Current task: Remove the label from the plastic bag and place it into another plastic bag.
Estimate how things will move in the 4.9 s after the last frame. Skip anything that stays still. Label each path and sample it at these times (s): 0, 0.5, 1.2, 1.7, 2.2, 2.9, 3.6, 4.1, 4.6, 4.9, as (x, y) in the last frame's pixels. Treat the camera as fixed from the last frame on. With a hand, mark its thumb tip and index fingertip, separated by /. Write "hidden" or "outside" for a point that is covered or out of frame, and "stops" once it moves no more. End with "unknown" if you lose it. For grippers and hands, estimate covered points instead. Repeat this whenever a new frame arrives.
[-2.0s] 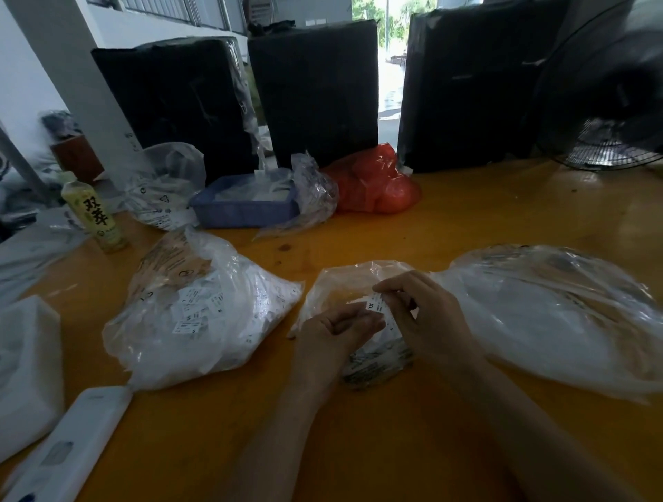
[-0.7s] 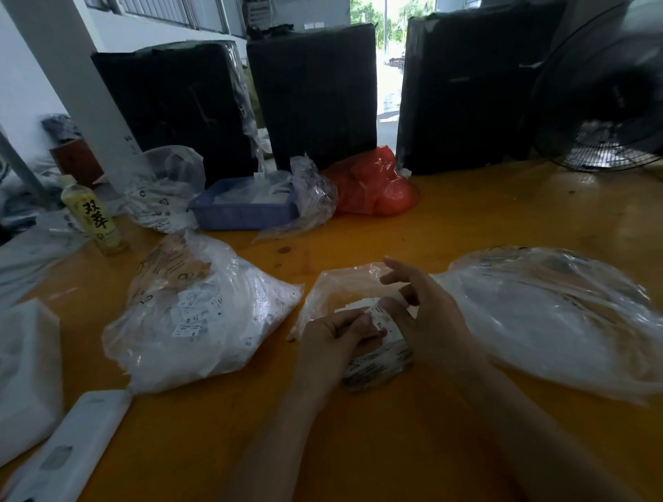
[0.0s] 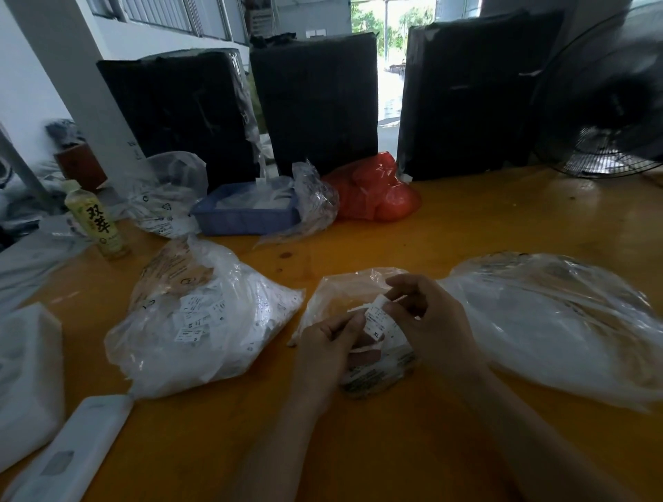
white printed label: (376, 319) (364, 326) (281, 270) hidden hidden hidden hidden hidden hidden hidden
small clear pouch: (374, 322) (364, 328) (278, 271) hidden hidden hidden hidden hidden hidden hidden
small clear pouch: hidden hidden hidden hidden hidden (374, 310) (329, 315) (335, 317) (346, 320) (350, 321)
white printed label: hidden hidden hidden hidden hidden hidden hidden hidden (409, 315) (396, 302)
left hand: (361, 310)/(369, 304) (359, 305)/(366, 303) (267, 282)/(259, 259) (221, 297)/(233, 302) (226, 274)/(240, 262) (351, 307)/(371, 309) (336, 306)/(339, 302) (339, 316)/(333, 302) (341, 312)/(343, 306) (346, 317)/(340, 308)
right hand: (386, 305)/(388, 279) (374, 311)/(374, 308) (436, 281)/(436, 282) (503, 315)/(499, 329) (491, 294)/(493, 312) (399, 294)/(398, 296) (380, 331)/(380, 313) (378, 341)/(368, 327) (396, 314)/(399, 314) (405, 301)/(404, 300)

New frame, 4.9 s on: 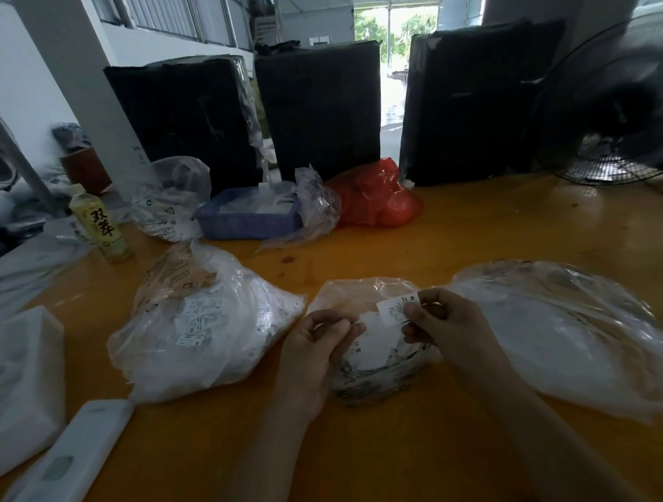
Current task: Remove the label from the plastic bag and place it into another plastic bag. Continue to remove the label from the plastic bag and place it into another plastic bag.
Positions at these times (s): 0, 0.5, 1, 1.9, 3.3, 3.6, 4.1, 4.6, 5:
small clear pouch: (352, 327) (358, 325) (365, 328) (363, 336) hidden hidden hidden hidden hidden
white printed label: (398, 308) (409, 306) (399, 313) (363, 335) hidden hidden hidden hidden hidden
left hand: (348, 323)/(342, 314) (351, 321)/(353, 315) (360, 324)/(360, 316) (355, 319)/(355, 313) (189, 319)/(199, 323) (262, 286)/(269, 293) (260, 305)/(259, 288) (288, 288)/(259, 276) (346, 288)/(349, 288)
right hand: (407, 308)/(406, 306) (403, 303)/(401, 306) (393, 312)/(393, 304) (372, 326)/(373, 325) (510, 324)/(502, 329) (508, 322)/(501, 332) (502, 321)/(493, 329) (492, 309)/(495, 326) (431, 294)/(433, 293)

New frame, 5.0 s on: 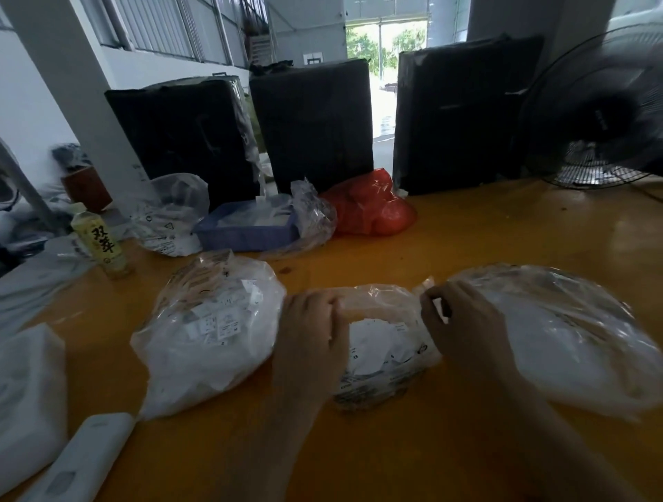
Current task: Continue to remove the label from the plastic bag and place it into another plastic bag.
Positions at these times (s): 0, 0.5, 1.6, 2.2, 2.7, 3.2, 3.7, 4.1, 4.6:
small clear pouch: (427, 293) (369, 327) (368, 337) (339, 334) (344, 332) (352, 331) (358, 332) (367, 336) (373, 346)
white printed label: hidden hidden hidden hidden hidden (383, 319) (386, 312) (378, 323) (375, 342)
left hand: (340, 296)/(344, 296) (375, 335)/(370, 321) (366, 335)/(369, 334) (342, 324)/(341, 316) (347, 332)/(344, 319) (341, 322)/(354, 322) (348, 325)/(360, 322) (352, 327)/(363, 325) (359, 329)/(369, 331)
right hand: (423, 299)/(425, 298) (376, 327)/(375, 320) (375, 333)/(378, 330) (372, 348)/(374, 332) (388, 330)/(386, 326) (392, 317)/(389, 306) (397, 319)/(389, 299) (396, 320)/(387, 308) (387, 336)/(371, 323)

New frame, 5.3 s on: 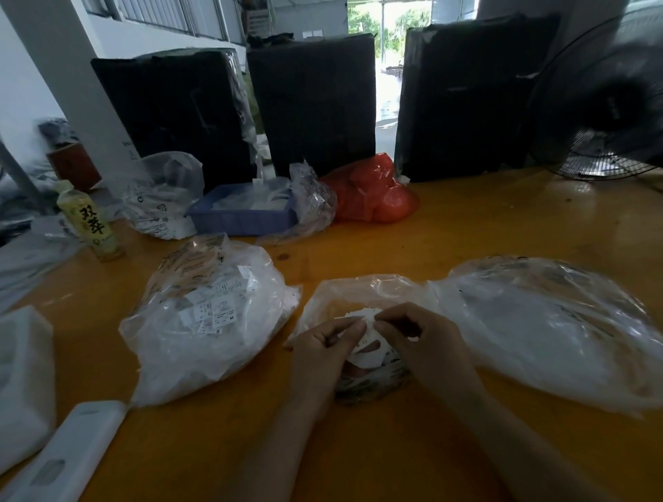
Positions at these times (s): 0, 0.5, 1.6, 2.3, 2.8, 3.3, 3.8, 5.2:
small clear pouch: (369, 333) (376, 322) hidden hidden hidden hidden hidden hidden
small clear pouch: hidden hidden hidden (366, 330) (366, 328) (331, 323) (336, 323) (363, 331)
left hand: (360, 316)/(363, 310) (364, 321)/(364, 305) (255, 286)/(266, 275) (356, 317)/(372, 313) (354, 310)/(369, 316) (330, 312)/(337, 308) (336, 311)/(338, 309) (364, 320)/(370, 318)
right hand: (379, 325)/(375, 317) (392, 314)/(394, 301) (497, 301)/(497, 315) (377, 330)/(367, 316) (381, 319)/(382, 325) (390, 353)/(363, 329) (391, 314)/(393, 315) (424, 293)/(427, 300)

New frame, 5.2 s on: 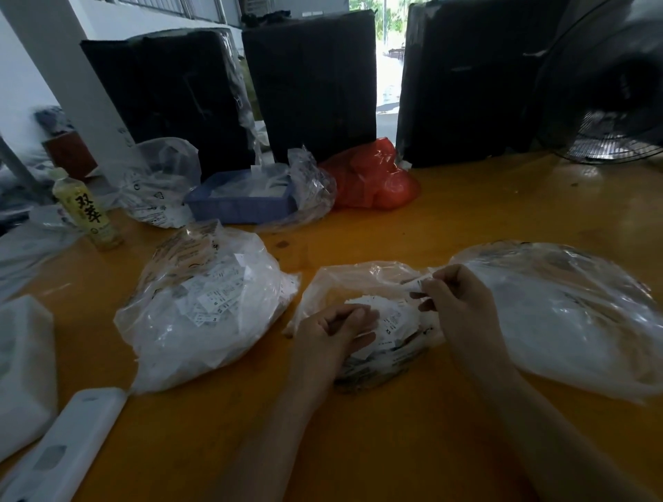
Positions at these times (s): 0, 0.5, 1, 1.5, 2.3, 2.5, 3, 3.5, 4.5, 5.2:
small clear pouch: (362, 318) (364, 317) (370, 317) (375, 318) (378, 321) (377, 320) (369, 324) (372, 313) hidden hidden
white printed label: (417, 279) (410, 293) (392, 297) (388, 303) (382, 316) (379, 317) (369, 323) (372, 311) hidden hidden
left hand: (362, 307)/(369, 305) (368, 310)/(371, 303) (374, 317)/(374, 306) (378, 319)/(378, 308) (365, 314)/(367, 301) (364, 312)/(366, 300) (363, 309)/(365, 297) (360, 308)/(360, 292) (204, 288)/(212, 268) (367, 296)/(379, 305)
right hand: (424, 280)/(427, 286) (412, 283)/(401, 273) (394, 296)/(395, 281) (392, 301)/(391, 289) (393, 304)/(381, 280) (390, 303)/(390, 295) (381, 308)/(380, 303) (390, 302)/(389, 296) (490, 279)/(492, 298) (397, 290)/(381, 299)

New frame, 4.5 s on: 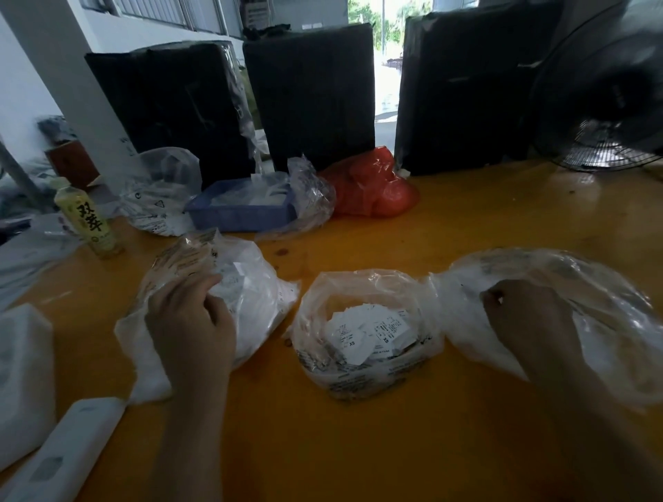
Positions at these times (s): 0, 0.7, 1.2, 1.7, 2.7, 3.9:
left hand: (205, 296)/(212, 277) (366, 304)/(378, 313) (359, 307)/(364, 315) (353, 314)/(356, 309) (366, 320)/(364, 319) (367, 323)/(360, 319)
right hand: (488, 287)/(490, 305) (396, 299)/(380, 307) (376, 317)/(375, 329) (380, 315)/(372, 314) (381, 320)/(376, 317) (387, 312)/(383, 310)

